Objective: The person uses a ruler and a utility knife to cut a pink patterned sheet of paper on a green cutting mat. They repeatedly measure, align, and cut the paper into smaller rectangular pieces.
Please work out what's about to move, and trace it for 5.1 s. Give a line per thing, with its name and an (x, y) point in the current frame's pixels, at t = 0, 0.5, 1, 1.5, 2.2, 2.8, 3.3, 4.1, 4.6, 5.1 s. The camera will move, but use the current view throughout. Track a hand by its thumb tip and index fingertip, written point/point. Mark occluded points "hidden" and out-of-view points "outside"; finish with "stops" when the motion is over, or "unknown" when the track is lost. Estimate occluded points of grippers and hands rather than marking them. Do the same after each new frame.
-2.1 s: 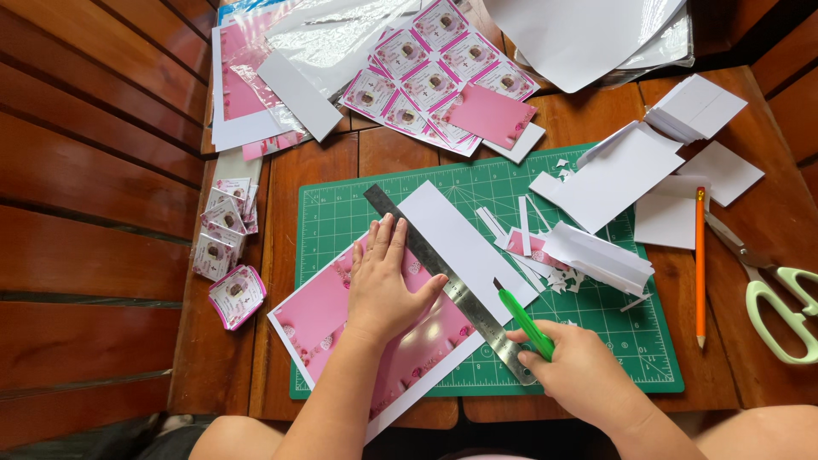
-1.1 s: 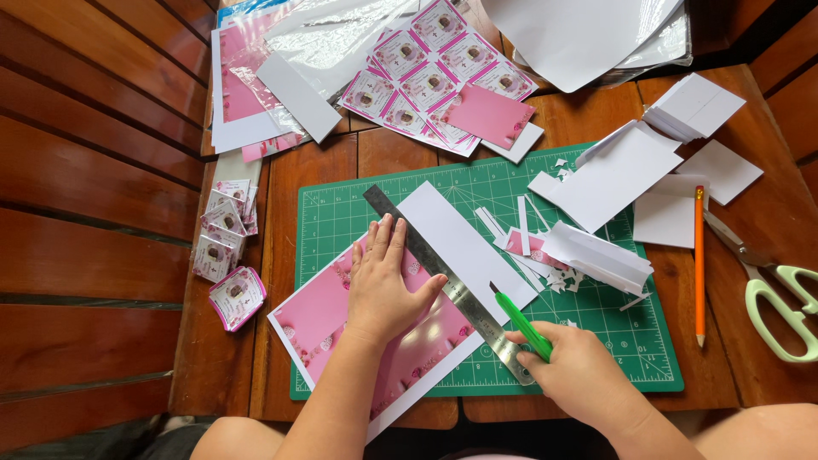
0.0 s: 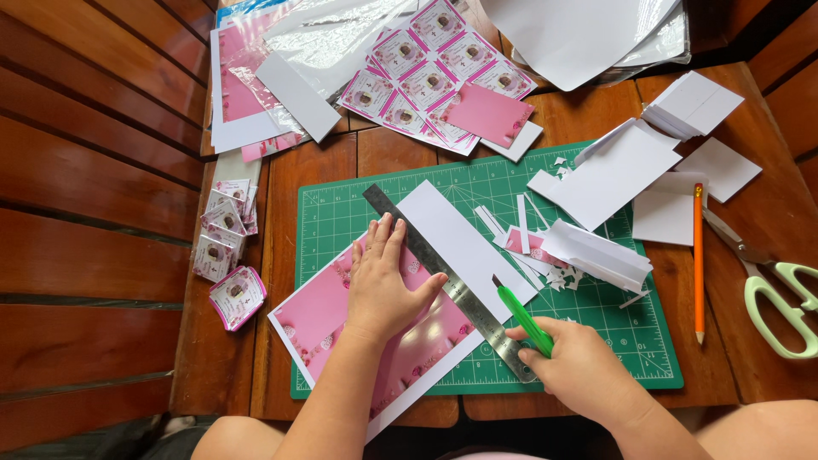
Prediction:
pink patterned paper sheet: hidden (384, 319) (382, 319) (376, 322) (373, 326) stops
green utility knife: (524, 318) (524, 318) (523, 318) (533, 296) (411, 223) (412, 222) (411, 222) (406, 228) (421, 247) (443, 278)
right hand: (525, 352)/(507, 340) (526, 353)/(506, 340) (528, 354)/(506, 341) (538, 291)/(509, 297) (430, 240)/(411, 207) (430, 237)/(410, 205) (429, 237)/(409, 208) (422, 237)/(404, 215) (436, 252)/(416, 230) (467, 291)/(446, 264)

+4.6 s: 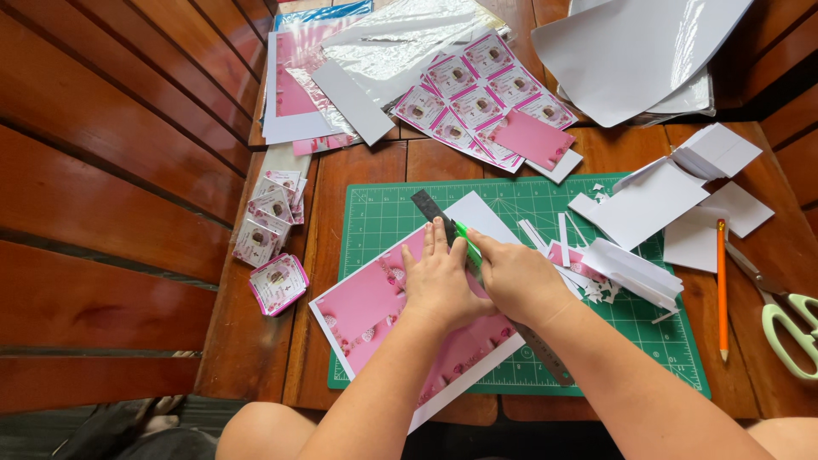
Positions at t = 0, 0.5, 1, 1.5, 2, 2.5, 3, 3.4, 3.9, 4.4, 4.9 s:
green utility knife: (472, 249) (494, 279) (534, 328) (558, 354) (639, 309) (592, 281) (579, 279) (583, 266) outside (555, 328) (543, 319)
wide white paper strip: hidden hidden (510, 257) (510, 257) (510, 257) (510, 257) (508, 259) (501, 255) (684, 210) (666, 242) (666, 242)
left hand: (502, 309)/(466, 252) (508, 308)/(465, 256) (511, 310)/(463, 244) (512, 311)/(463, 244) (512, 312)/(462, 245) (515, 312)/(463, 254) (514, 313)/(463, 257) (515, 312)/(463, 255) (514, 311)/(461, 250) (425, 289)/(380, 250) (400, 265)/(383, 254)
right hand: (488, 255)/(466, 234) (520, 292)/(496, 268) (563, 348)/(536, 311) (596, 392)/(566, 342) (623, 342)/(609, 307) (571, 312)/(579, 297) (557, 308)/(575, 305) (554, 300)/(564, 300) (744, 275)/(761, 270) (539, 371)/(569, 326) (537, 368)/(551, 356)

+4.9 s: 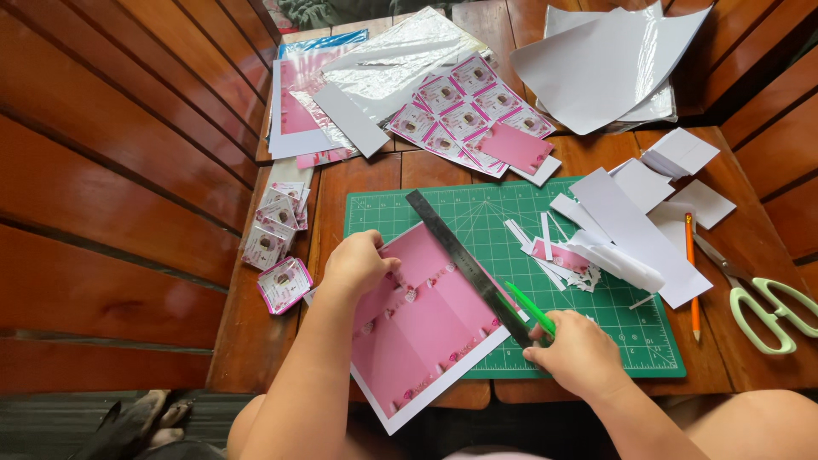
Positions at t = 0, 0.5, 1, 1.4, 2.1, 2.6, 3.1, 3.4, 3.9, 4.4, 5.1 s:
pink patterned paper sheet: (412, 319) (413, 317) (427, 303) (409, 311) (407, 298) (414, 303) stops
metal ruler: (476, 272) (482, 269) (562, 194) (492, 264) (480, 282) (481, 277) stops
green utility knife: (530, 309) (537, 304) (612, 281) (550, 318) (534, 313) (535, 302) (539, 305) (539, 305) (540, 306) (540, 304) (547, 308)
left hand: (397, 263)/(381, 254) (382, 261)/(372, 265) (412, 348)/(398, 328) (424, 360)/(438, 358) (478, 312)/(464, 319) (481, 279)/(436, 219) stops
right hand: (526, 354)/(539, 343) (532, 343)/(532, 339) (584, 309)/(590, 297) (539, 344)/(534, 324) (533, 339)/(521, 330) (532, 334)/(520, 310) (536, 334)/(520, 312) (537, 333)/(520, 311) (537, 333)/(521, 311) (538, 331)/(521, 311) (547, 338)/(530, 322)

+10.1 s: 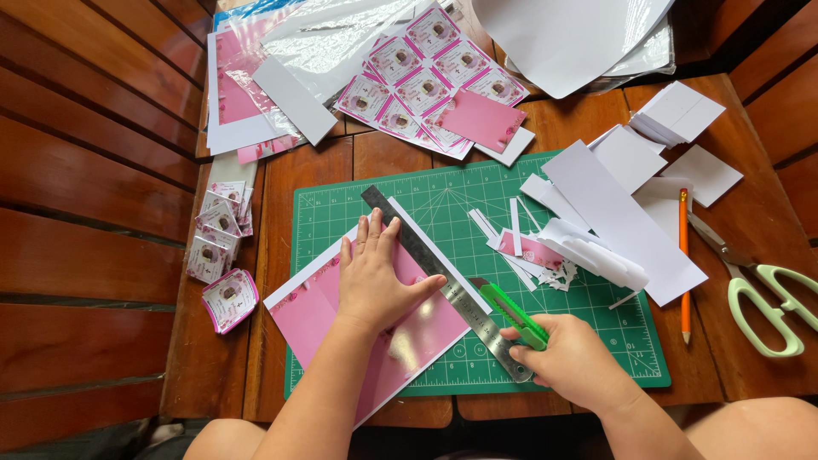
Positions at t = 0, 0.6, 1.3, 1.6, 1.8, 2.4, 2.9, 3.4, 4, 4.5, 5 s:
green utility knife: (513, 314) (512, 315) (526, 296) (442, 222) (412, 215) (401, 216) (397, 216) (400, 222) (426, 265) (475, 322) (503, 344)
left hand: (444, 279)/(396, 217) (445, 281)/(394, 219) (462, 306)/(394, 218) (460, 308)/(396, 225) (456, 307)/(395, 227) (456, 311)/(396, 226) (455, 310)/(394, 225) (455, 309)/(393, 226) (451, 307)/(397, 226) (464, 304)/(394, 220) (462, 305)/(394, 221)
right hand: (513, 348)/(501, 340) (512, 348)/(499, 339) (508, 330)/(513, 317) (449, 256)/(447, 216) (424, 240)/(410, 198) (414, 234)/(399, 209) (408, 228)/(394, 209) (414, 222)/(395, 208) (443, 262)/(422, 244) (488, 323)/(470, 295) (531, 369)/(504, 328)

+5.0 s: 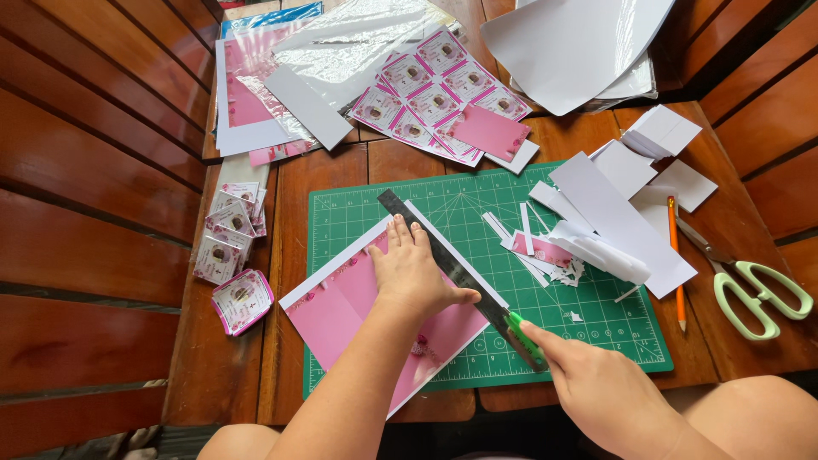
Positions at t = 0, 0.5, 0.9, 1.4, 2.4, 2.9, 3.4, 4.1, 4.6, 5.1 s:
pink patterned paper sheet: (386, 308) (385, 309) (386, 311) (385, 309) (384, 320) (389, 318) (397, 318) (423, 279) (416, 290) (394, 295)
metal ruler: (463, 280) (463, 280) (464, 280) (462, 281) (463, 284) (455, 276) (476, 282) (589, 219) (508, 268) (453, 279)
green utility knife: (524, 335) (551, 309) (529, 271) (511, 269) (643, 253) (514, 293) (530, 295) (665, 285) (572, 309) (507, 300)
thin white paper strip: (456, 253) (456, 253) (456, 253) (454, 254) (560, 184) stops
left hand: (481, 301)/(412, 222) (481, 300)/(413, 222) (482, 301)/(413, 222) (482, 302)/(414, 226) (464, 277)/(407, 224) (392, 276)/(349, 246) (389, 281)/(348, 247) (499, 286)/(492, 297) (462, 274)/(467, 241) (443, 242)/(417, 197)
right hand: (553, 356)/(523, 321) (576, 331)/(543, 305) (523, 305)/(526, 309) (502, 313)/(510, 300) (609, 282)/(637, 284) (512, 346)/(532, 335) (524, 346)/(527, 336) (618, 316)/(628, 298) (537, 345)/(544, 331) (488, 335)/(492, 325)

